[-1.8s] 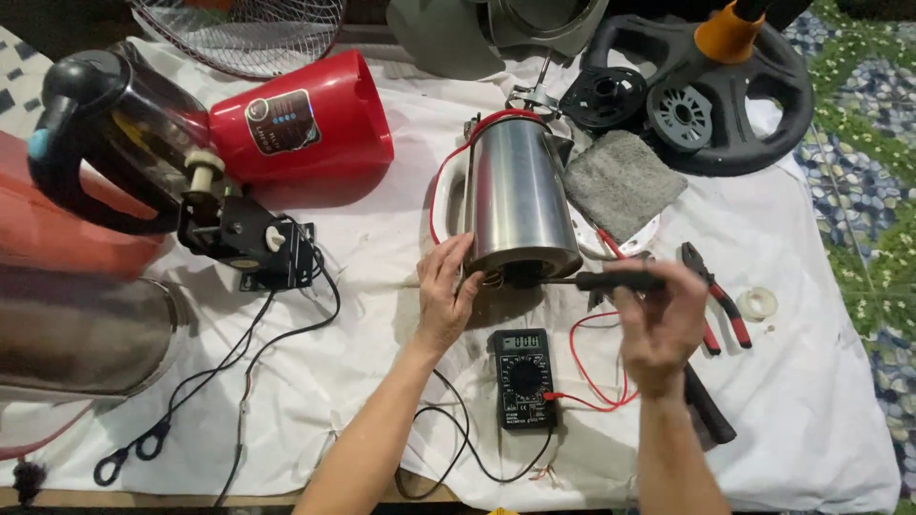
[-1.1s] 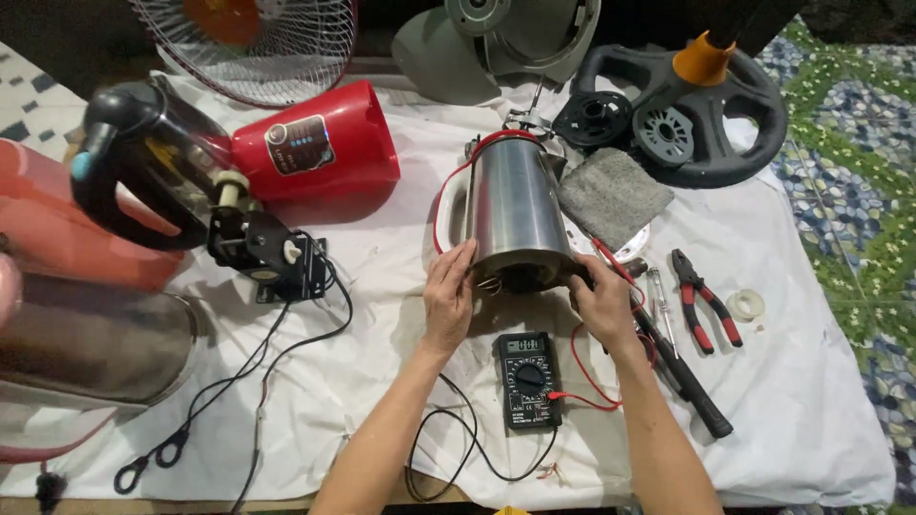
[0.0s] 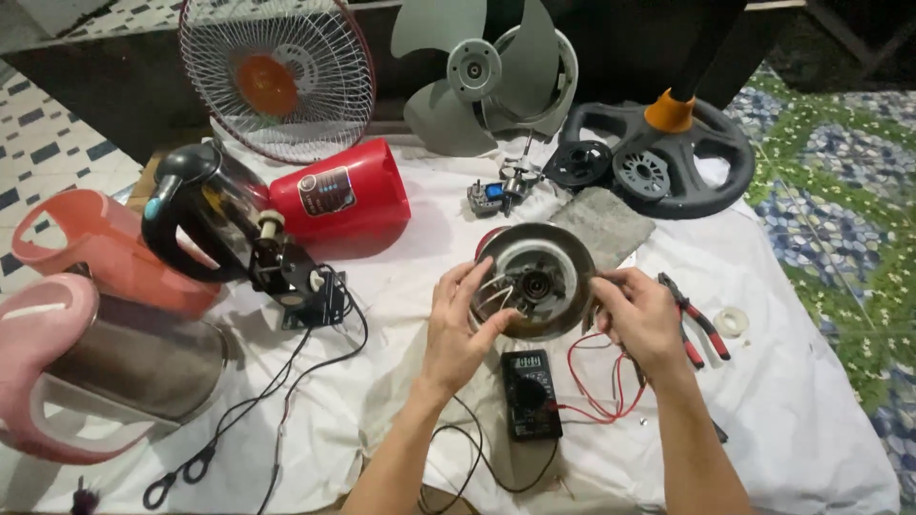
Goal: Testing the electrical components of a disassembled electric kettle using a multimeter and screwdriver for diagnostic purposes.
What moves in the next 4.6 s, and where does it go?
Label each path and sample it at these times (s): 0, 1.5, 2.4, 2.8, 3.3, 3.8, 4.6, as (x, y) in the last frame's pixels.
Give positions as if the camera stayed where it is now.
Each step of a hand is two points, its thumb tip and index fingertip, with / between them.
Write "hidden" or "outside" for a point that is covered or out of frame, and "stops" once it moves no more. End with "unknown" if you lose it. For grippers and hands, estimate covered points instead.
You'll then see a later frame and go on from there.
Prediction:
stainless steel kettle with red and white handle: (528, 275) (513, 280) stops
black-handled screwdriver: (630, 336) (540, 323) (531, 322) (528, 317) (515, 330) (518, 323) (533, 314)
left hand: (518, 314)/(490, 258) (511, 331)/(489, 280) stops
right hand: (595, 282)/(595, 281) (539, 343)/(540, 321) (530, 331)/(526, 321) (534, 334)/(531, 315) (513, 342)/(501, 324) (504, 329)/(503, 304) (549, 334)/(544, 304)

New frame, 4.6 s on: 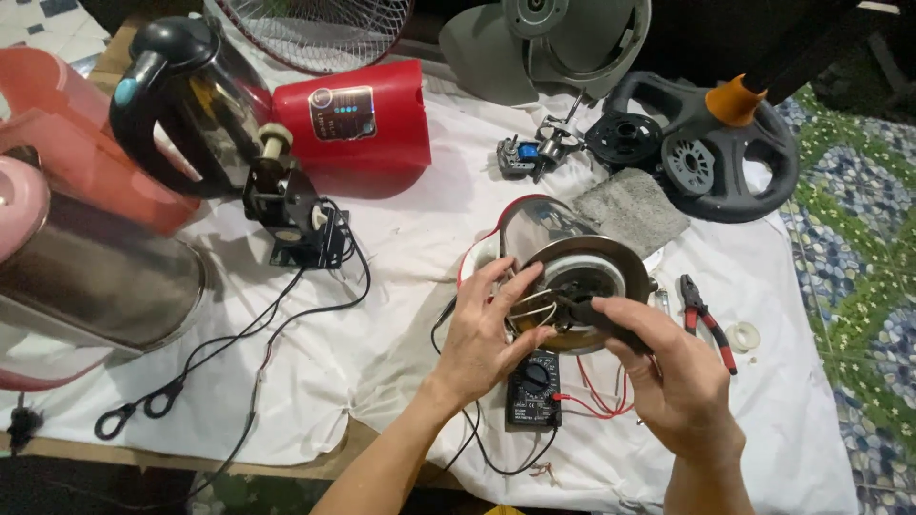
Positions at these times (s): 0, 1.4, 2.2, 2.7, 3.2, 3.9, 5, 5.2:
stainless steel kettle with red and white handle: (561, 270) (584, 269) (584, 272) stops
black-handled screwdriver: (598, 320) (687, 304) (676, 303) (669, 325) (642, 374) (656, 329) (652, 317) (654, 316)
left hand: (549, 329)/(535, 267) (557, 322)/(544, 260) (552, 332)/(542, 269) (546, 340)/(538, 284) (546, 346)/(540, 295) (544, 343)/(536, 292) stops
right hand: (612, 345)/(617, 312) (699, 316)/(713, 299) (670, 310)/(700, 294) (658, 332)/(683, 320) (637, 379)/(641, 378) (666, 340)/(680, 324) (666, 323)/(680, 305) (677, 329)/(676, 290)

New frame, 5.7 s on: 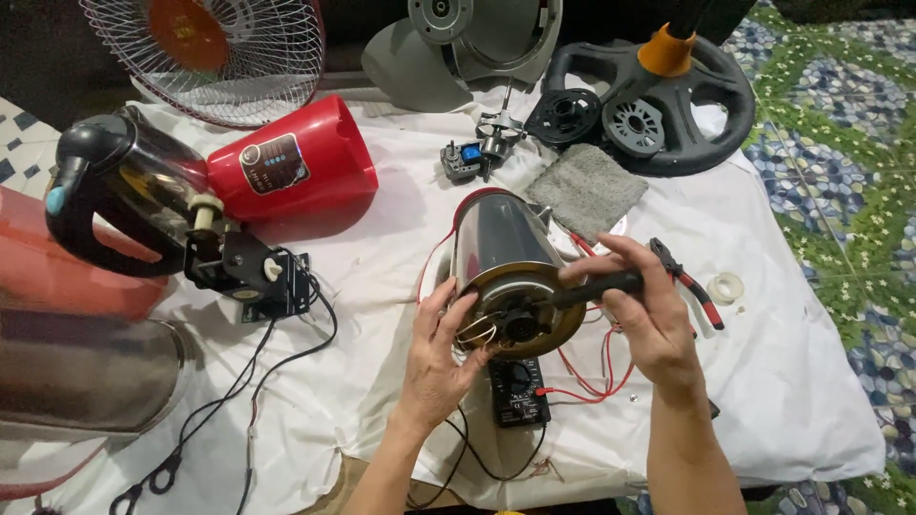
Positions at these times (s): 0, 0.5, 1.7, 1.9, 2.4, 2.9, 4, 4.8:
black-handled screwdriver: (578, 293) (574, 285) (623, 309) (591, 332) (561, 339) (558, 355) (565, 360) (573, 345)
right hand: (613, 288)/(601, 238) (604, 276)/(599, 245) (672, 311)/(688, 301) (622, 364)/(642, 349) (563, 375)/(569, 366) (531, 361)/(561, 355) (560, 376)/(551, 355) (574, 361)/(572, 341)

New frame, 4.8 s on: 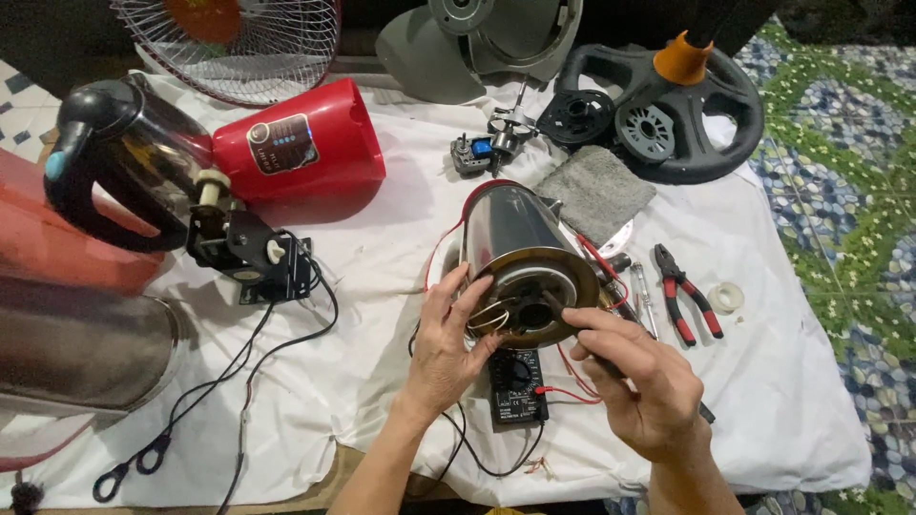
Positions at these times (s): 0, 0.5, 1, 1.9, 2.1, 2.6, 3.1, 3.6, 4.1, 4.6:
black-handled screwdriver: (588, 343) (593, 344) (589, 327) (588, 330) (589, 321) (588, 319) (592, 322) (590, 325) (602, 320) (625, 354)
right hand: (589, 359)/(588, 339) (573, 360)/(582, 336) (587, 361)/(597, 329) (588, 352)/(589, 325) (601, 353)/(611, 324) (600, 343)/(602, 317) (587, 355)/(613, 322) (583, 355)/(601, 314) (587, 336)/(614, 315) (641, 366)/(651, 360)

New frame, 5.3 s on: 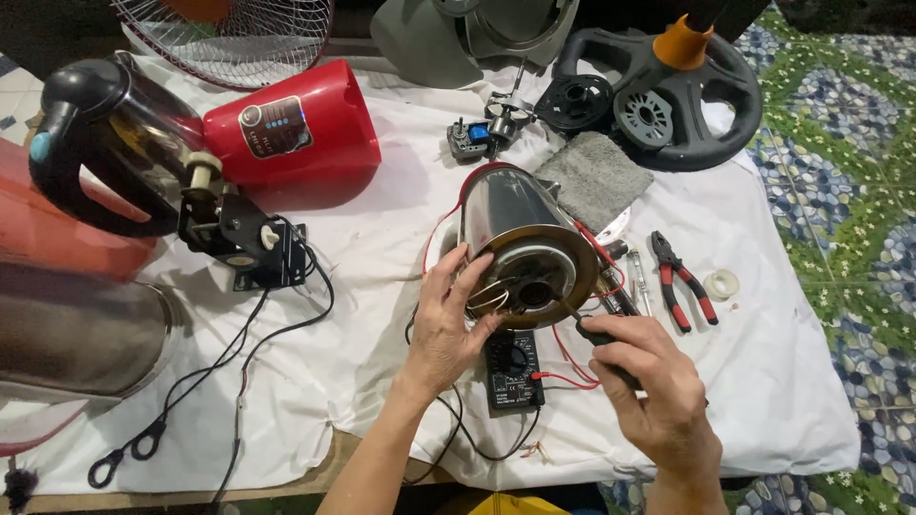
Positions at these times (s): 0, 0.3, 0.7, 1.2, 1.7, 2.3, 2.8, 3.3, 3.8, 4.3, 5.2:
stainless steel kettle with red and white handle: (521, 242) (520, 242) (520, 240) (518, 248) (510, 205) stops
black-handled screwdriver: (601, 343) (612, 331) (618, 329) (595, 334) (587, 287) (610, 307) (594, 271) (582, 268) (558, 309) (555, 314) (545, 314)
left hand: (497, 311)/(486, 258) (495, 312)/(486, 259) (498, 308)/(484, 257) (499, 324)/(490, 284) (493, 282)/(487, 246) (486, 270)/(471, 267) (492, 275)/(478, 262) (487, 276)/(481, 276) (505, 287)/(486, 273) (488, 287)/(473, 268) (482, 283)/(464, 242)
right hand: (597, 363)/(599, 353) (610, 345)/(640, 328) (628, 343)/(650, 328) (595, 277)/(564, 252) (578, 241)/(568, 212) (577, 266)/(575, 246) (628, 224)/(592, 256) (613, 245)/(590, 255) (558, 318)/(560, 308) (553, 320)/(559, 313) (545, 325)/(550, 313)

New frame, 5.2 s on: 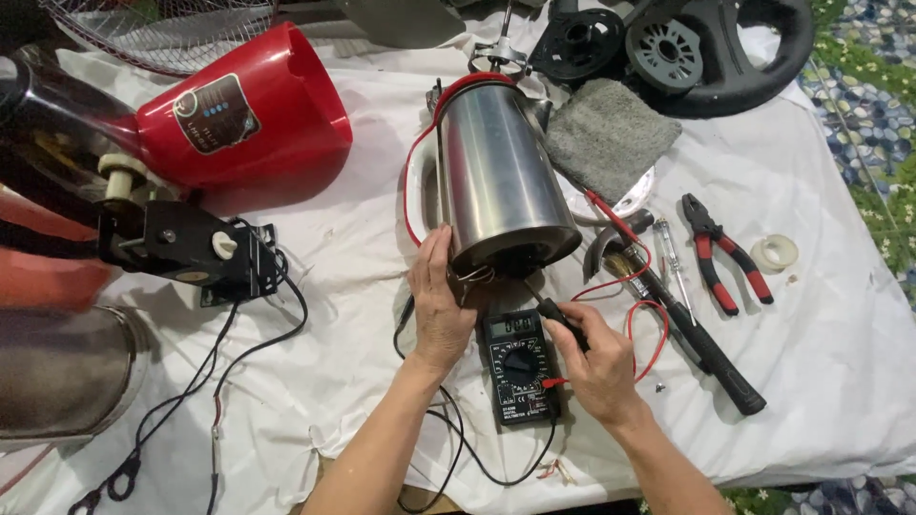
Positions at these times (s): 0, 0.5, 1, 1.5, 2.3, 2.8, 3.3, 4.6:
black-handled screwdriver: (552, 312) (553, 310) (555, 314) (579, 315) (569, 312) (574, 312) (567, 318) (567, 314)
right hand: (552, 325)/(559, 309) (557, 317)/(558, 306) (551, 322)/(551, 311) (570, 320)/(585, 316) (566, 317)/(564, 318) (573, 317)/(575, 320) (577, 312)/(554, 320) (579, 307)/(562, 327)

